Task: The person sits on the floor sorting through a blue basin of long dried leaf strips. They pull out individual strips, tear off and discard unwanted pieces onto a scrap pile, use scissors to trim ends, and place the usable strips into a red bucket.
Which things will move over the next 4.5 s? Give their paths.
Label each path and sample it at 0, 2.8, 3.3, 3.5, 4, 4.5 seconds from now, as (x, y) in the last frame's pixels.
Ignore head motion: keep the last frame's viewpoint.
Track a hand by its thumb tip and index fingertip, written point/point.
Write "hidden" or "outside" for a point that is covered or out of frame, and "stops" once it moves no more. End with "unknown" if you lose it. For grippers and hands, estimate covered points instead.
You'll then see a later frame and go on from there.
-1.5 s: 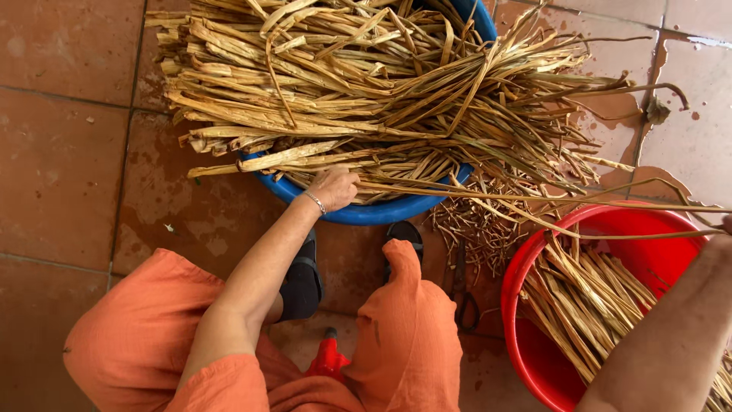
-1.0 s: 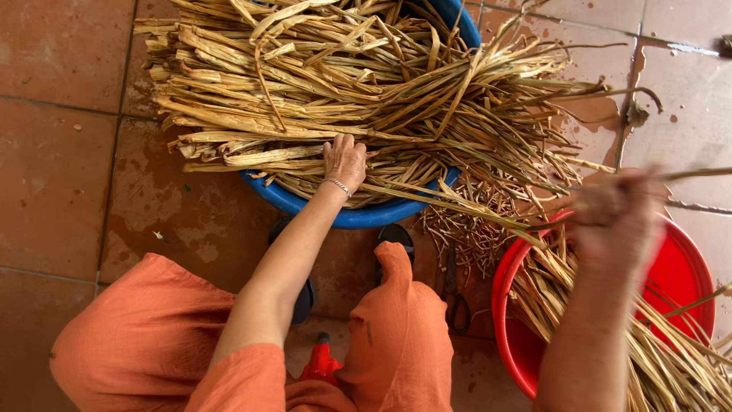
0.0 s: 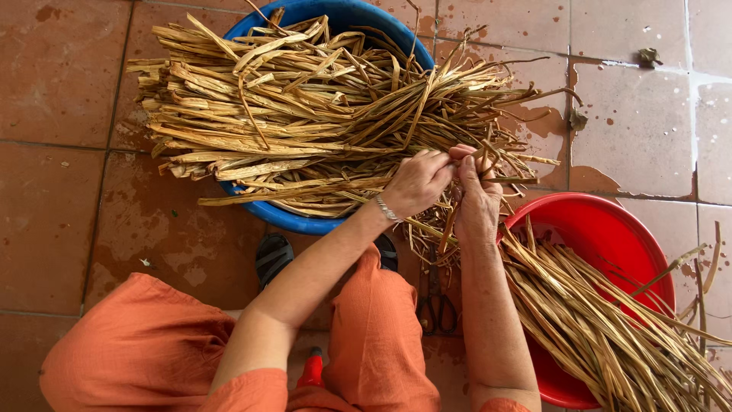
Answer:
bunch of long dried leaf strips: (460, 183) (535, 94) (495, 69) (477, 74) (409, 120) (383, 131)
left hand: (450, 171)/(449, 168) (447, 207)/(447, 175) (400, 172)/(416, 171) (373, 160)/(390, 165) (325, 189)/(331, 179) (330, 183)/(333, 176)

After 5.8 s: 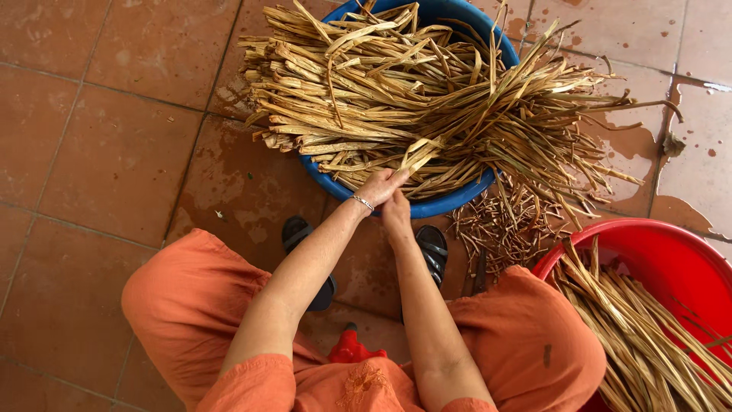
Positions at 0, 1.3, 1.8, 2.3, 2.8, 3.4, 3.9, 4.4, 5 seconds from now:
bunch of long dried leaf strips: (440, 143) (454, 102) (446, 122) (453, 128) (452, 147) (472, 146) (518, 163) (712, 382) (689, 380)
left hand: (412, 166)/(408, 180) (443, 115)/(453, 115) (425, 152)/(422, 170) (395, 192)/(395, 205) (374, 223)/(371, 229) (316, 198)/(305, 203) (319, 157)/(320, 151) (580, 267)/(605, 239) (373, 154)/(377, 141)
right hand: (386, 181)/(376, 177) (478, 55)/(458, 66) (507, 36)/(482, 61) (553, 24)/(522, 46) (553, 31)/(524, 43) (714, 61)/(696, 60) outside/(731, 166) outside outside

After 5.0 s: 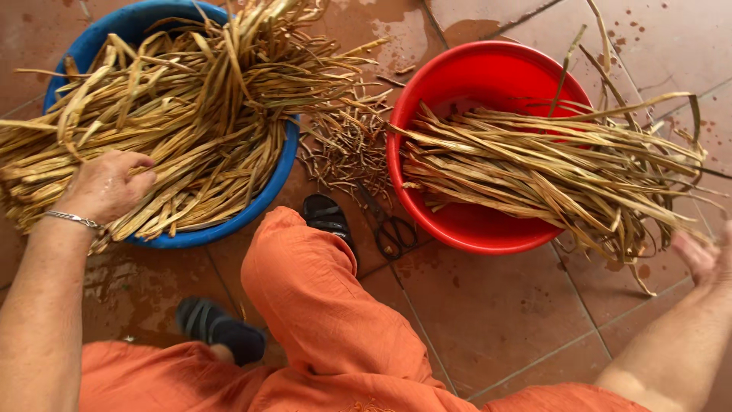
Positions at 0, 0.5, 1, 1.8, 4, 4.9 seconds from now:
bunch of long dried leaf strips: hidden hidden hidden (205, 69) (337, 85) (250, 112)
left hand: (155, 174)/(153, 161) (116, 170)/(125, 167) (184, 154)/(187, 150) (215, 157)/(210, 129) (219, 170)/(226, 174) (233, 121)/(237, 107)
right hand: (713, 212)/(702, 217) (480, 137)/(488, 122) (236, 130)/(242, 122) outside unknown

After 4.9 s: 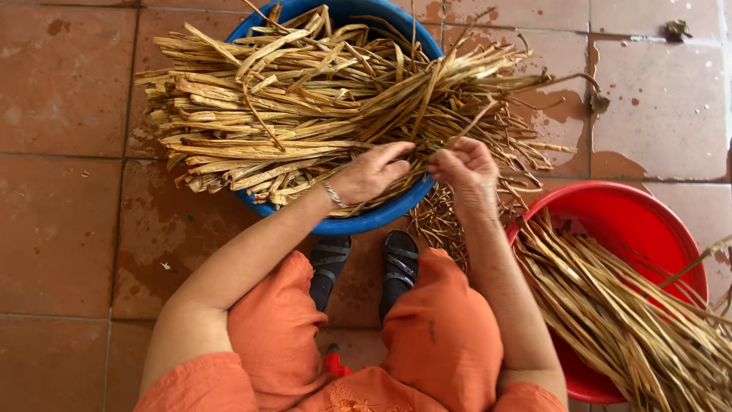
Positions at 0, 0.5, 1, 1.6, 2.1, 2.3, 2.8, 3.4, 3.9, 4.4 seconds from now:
black scissors: hidden hidden (447, 294) (455, 285) (458, 272) (464, 277) (476, 278) (483, 278) (490, 265) (485, 274)
bunch of long dried leaf strips: (423, 164) (371, 188) (383, 187) (389, 199) (391, 200) (384, 152) (418, 110) (407, 171) (393, 202) (389, 132)
left hand: (405, 164)/(407, 148) (396, 175)/(395, 178) (394, 187)/(399, 182) (406, 203)/(409, 205) (412, 198)/(414, 201) (405, 136)/(400, 134) (436, 65)/(437, 79) (425, 172)/(434, 175) (410, 207)/(410, 214) (416, 122)/(406, 120)
right hand: (444, 149)/(453, 142) (434, 269)/(443, 262) (435, 318)/(452, 304) (449, 298)/(449, 275) (451, 287)/(447, 270) (456, 293)/(457, 280) (468, 293)/(469, 279) (480, 299)/(466, 253) (480, 279)/(470, 247) (478, 282)/(469, 270)

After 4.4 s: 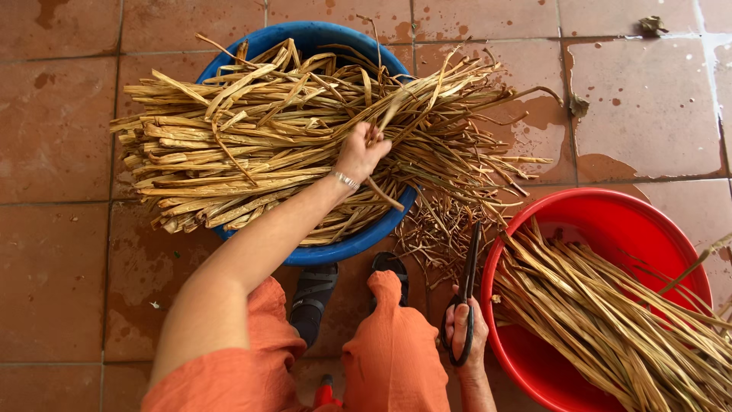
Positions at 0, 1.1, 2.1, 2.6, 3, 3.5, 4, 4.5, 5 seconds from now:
black scissors: (465, 295) (454, 258) (464, 263) (466, 269) (444, 257) (454, 253) (444, 298) hidden hidden
bunch of long dried leaf strips: (364, 154) (379, 198) (363, 166) (393, 142) (362, 168) (357, 214) (307, 133) (379, 139) (413, 177)
left hand: (389, 143)/(381, 141) (405, 196)/(399, 192) (385, 151)/(384, 154) (418, 118)/(415, 120) (385, 164)/(399, 162) (382, 218)/(388, 227) (323, 106)/(345, 127) (409, 131)/(418, 130) (403, 206)/(393, 118)
right hand: (464, 302)/(457, 288) (460, 281)/(449, 240) (469, 272)/(452, 257) (472, 281)/(455, 261) (460, 276)/(435, 240) (459, 271)/(440, 244) (433, 304)/(455, 288) (419, 272)/(447, 247) (434, 165)/(419, 170)

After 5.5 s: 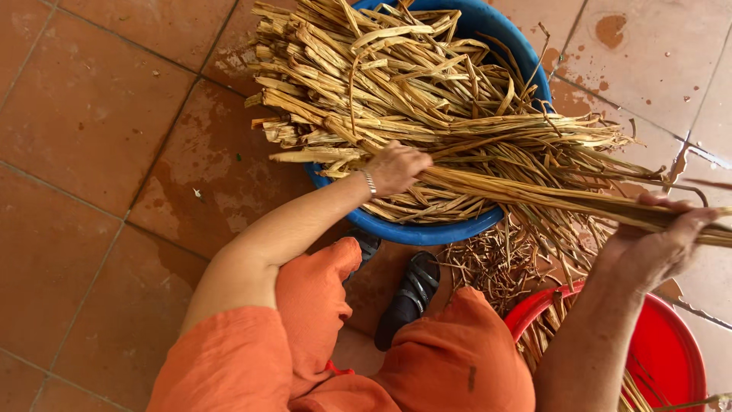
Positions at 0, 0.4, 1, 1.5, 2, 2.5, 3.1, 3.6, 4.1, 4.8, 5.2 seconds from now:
bunch of long dried leaf strips: (538, 196) (467, 163) (443, 166) (456, 153) (477, 138) hidden hidden hidden hidden hidden hidden
long dried leaf strip: hidden hidden hidden hidden (528, 136) (481, 153) (506, 172) (520, 192) (525, 222) (514, 201) (515, 157)
long dried leaf strip: hidden hidden hidden hidden hidden hidden hidden hidden (464, 147) (483, 142) (489, 145)
left hand: (422, 167)/(428, 166) (393, 187)/(394, 166) (368, 180)/(384, 170) (337, 156)/(350, 151) (457, 156)/(462, 125) (505, 148)/(506, 148) (421, 179)/(411, 189) (379, 194)/(373, 198) (392, 151)/(393, 146) (408, 191)/(406, 185) (498, 149)/(500, 130)
right hand: (718, 220)/(685, 212) (528, 128)/(519, 134) (419, 171)/(422, 160) (560, 115)/(550, 125) (521, 133)/(517, 138) (573, 124)/(559, 128) (668, 136)/(658, 147) (716, 162)/(700, 169) (622, 135)/(590, 147) (566, 124)/(577, 107) (527, 120)/(513, 116)

